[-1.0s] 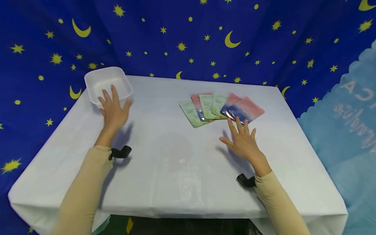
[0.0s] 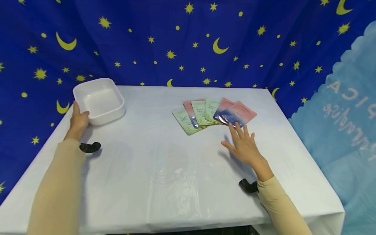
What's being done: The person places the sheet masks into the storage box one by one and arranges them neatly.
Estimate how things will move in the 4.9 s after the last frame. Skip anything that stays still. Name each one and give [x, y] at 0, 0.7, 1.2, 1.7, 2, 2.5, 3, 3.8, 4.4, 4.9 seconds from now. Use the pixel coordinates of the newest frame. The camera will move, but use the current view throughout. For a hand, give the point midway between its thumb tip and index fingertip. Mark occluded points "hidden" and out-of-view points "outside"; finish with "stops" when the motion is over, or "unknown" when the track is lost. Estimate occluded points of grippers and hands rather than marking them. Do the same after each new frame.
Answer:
white plastic storage box: [99, 101] [124, 118] [143, 140] [144, 140] [146, 140] [149, 139] [151, 138] [156, 134] [159, 131] [159, 131]
pink and blue sheet mask packet: [238, 114] [238, 114] [238, 114] [239, 115] [239, 110] [240, 110] [198, 103] [158, 126] [162, 122] [162, 122]
left hand: [76, 106] [99, 122] [116, 145] [118, 146] unknown

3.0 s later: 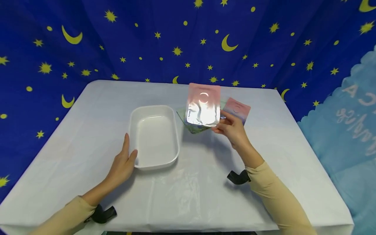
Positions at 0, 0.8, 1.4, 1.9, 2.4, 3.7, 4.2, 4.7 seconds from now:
white plastic storage box: [154, 137] [159, 133] [162, 130] [162, 130] [161, 129] [154, 123] stops
pink and blue sheet mask packet: [203, 105] [161, 129] [164, 130] stops
pink and blue sheet mask packet: [237, 110] [237, 110] [237, 110] [237, 110] [237, 112] [203, 98] [166, 110] [154, 120]
right hand: [217, 117] [169, 129] [197, 111] [241, 124] [243, 124] [214, 109] [176, 114] [169, 126]

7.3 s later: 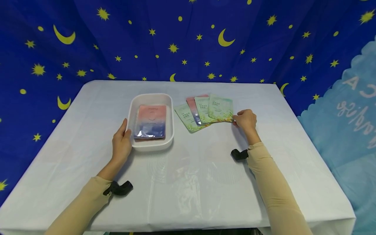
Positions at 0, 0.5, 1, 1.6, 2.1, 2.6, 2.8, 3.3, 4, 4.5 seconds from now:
green sheet mask packet: [221, 108] [220, 108] [221, 108] [220, 108] [220, 108] [220, 108] [221, 108] [221, 105] [208, 96] [191, 94]
right hand: [235, 115] [234, 118] [235, 118] [235, 117] [234, 117] [232, 116] [233, 115] [233, 111] [223, 103] [206, 101]

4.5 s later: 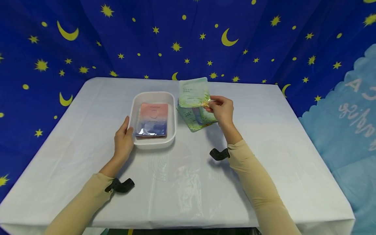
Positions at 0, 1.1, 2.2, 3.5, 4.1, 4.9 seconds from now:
green sheet mask packet: [194, 93] [162, 110] [151, 121] stops
right hand: [208, 100] [174, 112] [164, 117] [210, 103] [224, 107] [228, 114]

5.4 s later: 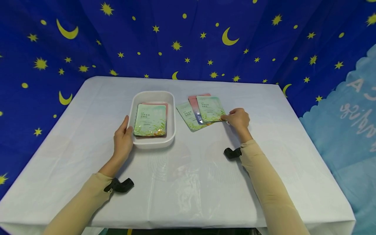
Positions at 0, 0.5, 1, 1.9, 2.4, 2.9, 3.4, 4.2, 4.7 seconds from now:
green sheet mask packet: [211, 109] [211, 109] [212, 110] [213, 102] [210, 97] [201, 92] [183, 96] [165, 112] [152, 120]
right hand: [225, 115] [225, 117] [227, 115] [229, 109] [226, 104] [218, 100] [201, 101] [179, 111] [170, 116]

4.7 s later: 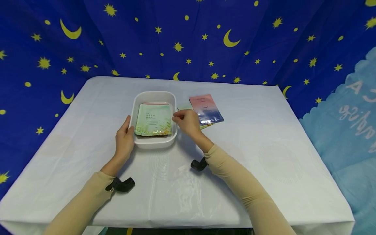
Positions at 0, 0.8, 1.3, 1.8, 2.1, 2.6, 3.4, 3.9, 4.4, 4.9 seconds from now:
pink and blue sheet mask packet: [206, 109] [206, 109] [206, 109] [206, 109] [206, 109] [206, 109] [206, 108] [207, 109] [207, 106] [208, 95]
right hand: [172, 116] [185, 109] [211, 100] [220, 108] [221, 111] [219, 115] [219, 117] [220, 117] [221, 115] [221, 107]

